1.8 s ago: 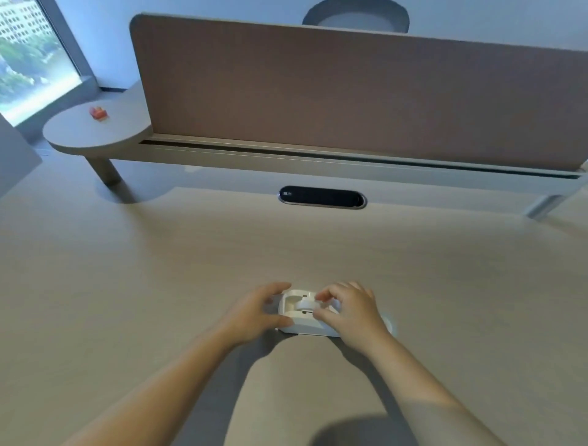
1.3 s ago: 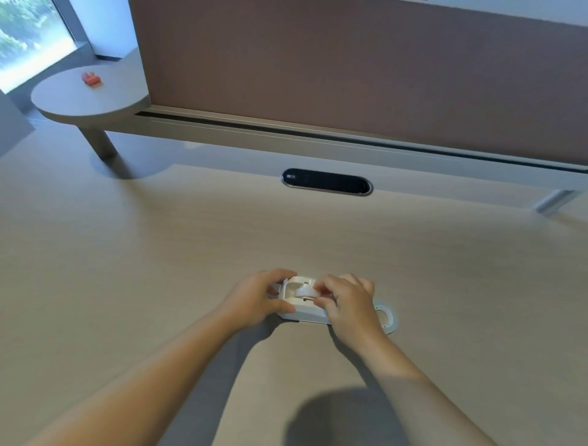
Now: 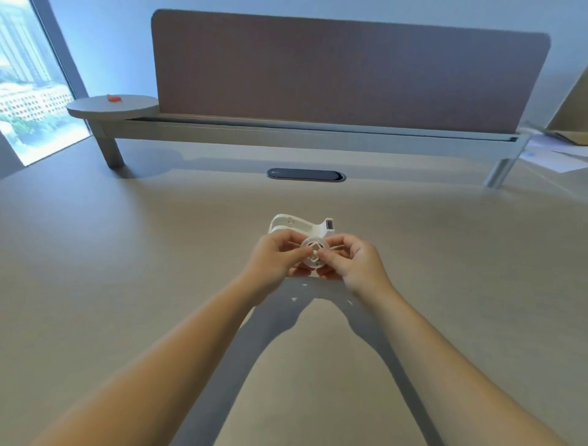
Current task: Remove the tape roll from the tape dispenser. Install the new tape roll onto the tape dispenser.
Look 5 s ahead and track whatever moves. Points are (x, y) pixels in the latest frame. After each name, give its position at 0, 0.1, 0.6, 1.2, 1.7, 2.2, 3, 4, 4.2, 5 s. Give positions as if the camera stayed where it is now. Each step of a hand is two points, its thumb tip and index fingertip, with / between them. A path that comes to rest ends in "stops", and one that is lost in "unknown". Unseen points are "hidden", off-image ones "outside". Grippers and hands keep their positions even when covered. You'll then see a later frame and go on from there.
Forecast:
white empty tape roll: (314, 253) (315, 259) (327, 263) (339, 289) stops
full clear tape roll: (365, 248) (365, 248) (365, 248) (365, 248) (363, 251) (348, 260) (315, 251) stops
small white plastic spindle: (314, 253) (315, 260) (320, 261) (324, 261) (341, 255) (350, 263) (316, 253) stops
left hand: (316, 246)/(318, 246) (318, 252)/(317, 254) (321, 249)/(328, 246) (325, 257)/(330, 255) (339, 249)/(347, 249) (333, 236)/(351, 252) (315, 246)/(325, 244) (314, 245)/(324, 246) (316, 242)/(322, 244) (314, 238)/(324, 244)
right hand: (314, 248)/(318, 247) (312, 253)/(317, 255) (323, 252)/(317, 250) (348, 262)/(347, 259) (348, 256)/(362, 247) (333, 269)/(350, 241) (317, 243)/(319, 246) (316, 244)/(315, 247) (318, 243)/(318, 244) (312, 247)/(317, 242)

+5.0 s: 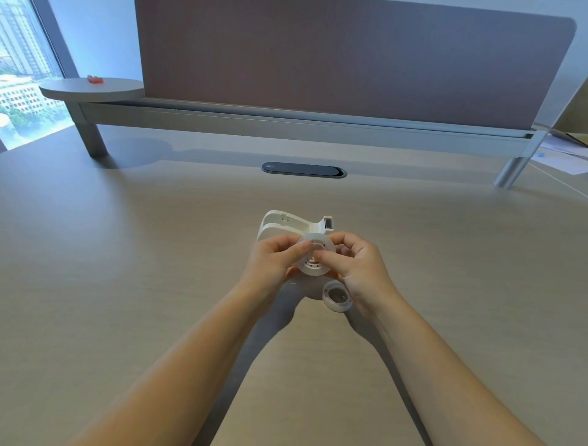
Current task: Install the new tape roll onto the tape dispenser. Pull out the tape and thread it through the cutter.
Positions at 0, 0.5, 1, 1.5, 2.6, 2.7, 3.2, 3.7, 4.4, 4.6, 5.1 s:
full clear tape roll: (315, 255) (314, 259) (320, 256) (314, 257) (314, 254) (315, 253) (314, 251) (302, 243) (289, 211) (291, 201) (287, 213)
small white plastic spindle: (315, 257) (315, 259) (319, 258) (313, 259) (314, 255) (314, 255) (315, 252) (302, 248) (290, 219) (292, 208) (287, 223)
left hand: (310, 238)/(320, 245) (313, 242)/(322, 251) (317, 242)/(326, 245) (314, 243)/(320, 250) (309, 240)/(318, 253) (308, 240)/(319, 252) (306, 236)/(316, 245) (296, 232)/(302, 228) (264, 184)/(279, 208) (282, 198)/(288, 190) (278, 207)/(281, 205)
right hand: (307, 247)/(313, 242) (305, 260)/(318, 253) (309, 245)/(318, 234) (300, 254)/(308, 254) (316, 241)/(307, 250) (316, 241)/(307, 250) (317, 240)/(313, 246) (308, 241)/(306, 228) (295, 210)/(293, 205) (298, 199)/(293, 191) (291, 213)/(290, 208)

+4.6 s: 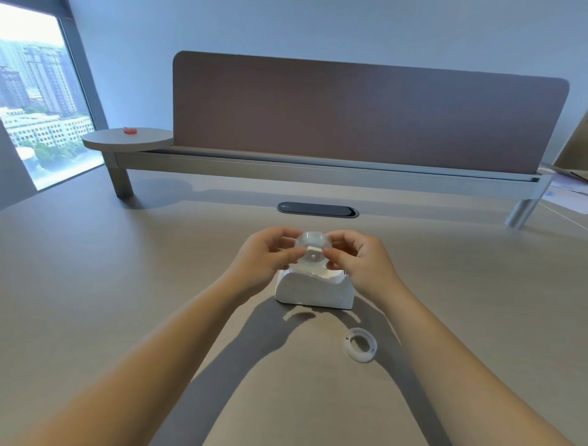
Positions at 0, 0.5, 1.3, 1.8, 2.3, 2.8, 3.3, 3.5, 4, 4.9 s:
full clear tape roll: (313, 248) (307, 258) (307, 263) (307, 265) (308, 265) (309, 265) (306, 265) stops
small white plastic spindle: (313, 255) (307, 266) stops
left hand: (305, 246)/(311, 239) (299, 252)/(301, 250) (302, 254)/(300, 259) (297, 257)/(305, 254) (297, 255)/(304, 250) (300, 257)/(306, 254) (309, 270)/(309, 254) (308, 270)/(306, 243) stops
right hand: (320, 246)/(315, 239) (311, 258)/(310, 252) (312, 264)/(311, 256) (316, 258)/(315, 254) (326, 257)/(322, 265) (326, 254)/(326, 265) (321, 254)/(337, 263) (349, 253)/(358, 255) (364, 272)/(381, 274) (370, 281)/(350, 271)

